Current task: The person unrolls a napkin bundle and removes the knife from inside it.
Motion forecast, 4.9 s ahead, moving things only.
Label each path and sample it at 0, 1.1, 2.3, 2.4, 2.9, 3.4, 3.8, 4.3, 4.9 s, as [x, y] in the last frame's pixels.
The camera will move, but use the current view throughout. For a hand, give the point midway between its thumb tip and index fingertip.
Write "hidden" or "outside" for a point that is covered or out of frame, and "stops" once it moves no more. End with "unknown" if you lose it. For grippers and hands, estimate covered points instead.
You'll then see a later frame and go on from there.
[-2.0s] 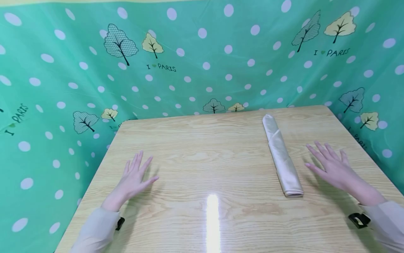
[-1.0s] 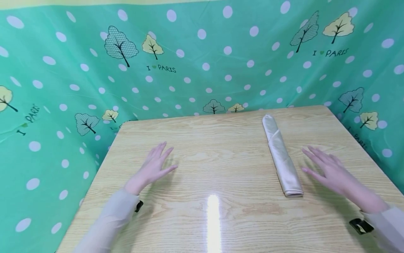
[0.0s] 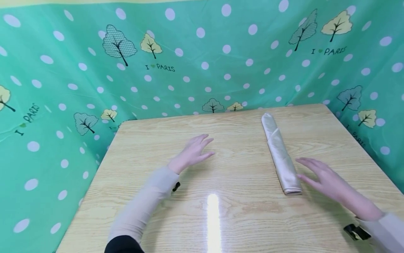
left hand: [211, 146] [259, 148] [283, 153] [284, 154] [284, 157] stops
right hand: [298, 168] [291, 181] [287, 186] [287, 186] [287, 187] [286, 187] [285, 187] [285, 188] [290, 185]

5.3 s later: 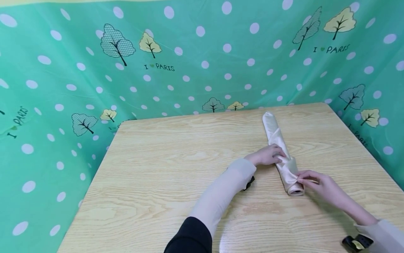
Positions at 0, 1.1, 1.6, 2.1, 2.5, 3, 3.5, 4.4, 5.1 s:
cream satin napkin: [282, 153] [281, 153] [281, 153] [282, 154] [283, 156] [286, 158] [287, 160] stops
right hand: [298, 183] [283, 187] [281, 188] [292, 180] [306, 177] [319, 175] [328, 177] [333, 174] [317, 186]

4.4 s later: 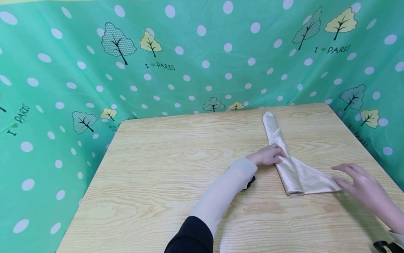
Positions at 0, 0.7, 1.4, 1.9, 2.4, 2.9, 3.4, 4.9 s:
left hand: [284, 160] [284, 160] [284, 160] [285, 157] [292, 153] [295, 159] [293, 161] [288, 160]
right hand: [333, 174] [317, 186] [313, 192] stops

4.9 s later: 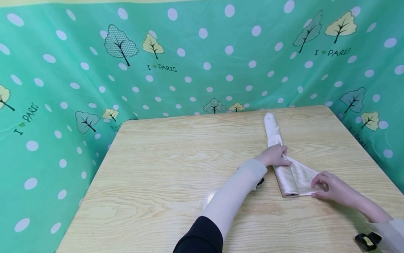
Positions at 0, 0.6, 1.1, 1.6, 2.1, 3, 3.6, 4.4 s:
cream satin napkin: [287, 166] [282, 165] [278, 166] stops
left hand: [288, 161] [277, 159] [268, 157] [262, 159] [260, 160] [270, 156] [272, 161] [272, 162]

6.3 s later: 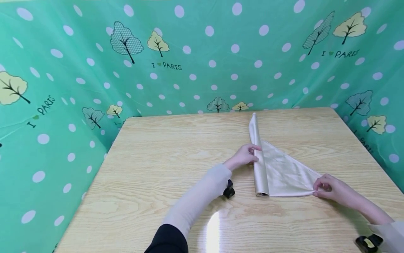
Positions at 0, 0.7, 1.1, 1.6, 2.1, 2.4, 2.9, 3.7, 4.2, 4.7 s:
cream satin napkin: [274, 164] [270, 164] [269, 164] [268, 165] stops
left hand: [259, 156] [249, 157] [247, 158] [248, 156] [258, 156] [258, 158] [256, 160] [254, 161] [250, 159] [243, 158]

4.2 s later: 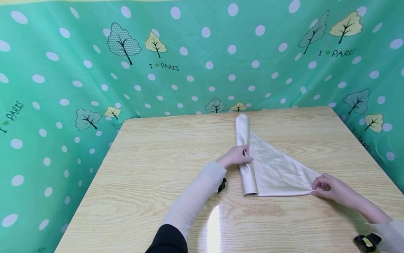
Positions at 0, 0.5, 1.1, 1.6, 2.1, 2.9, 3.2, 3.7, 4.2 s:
cream satin napkin: [266, 164] [264, 164] [261, 165] [260, 165] stops
left hand: [248, 159] [242, 158] [234, 157] [231, 156] [234, 155] [240, 160] [240, 160] [238, 160] [233, 159]

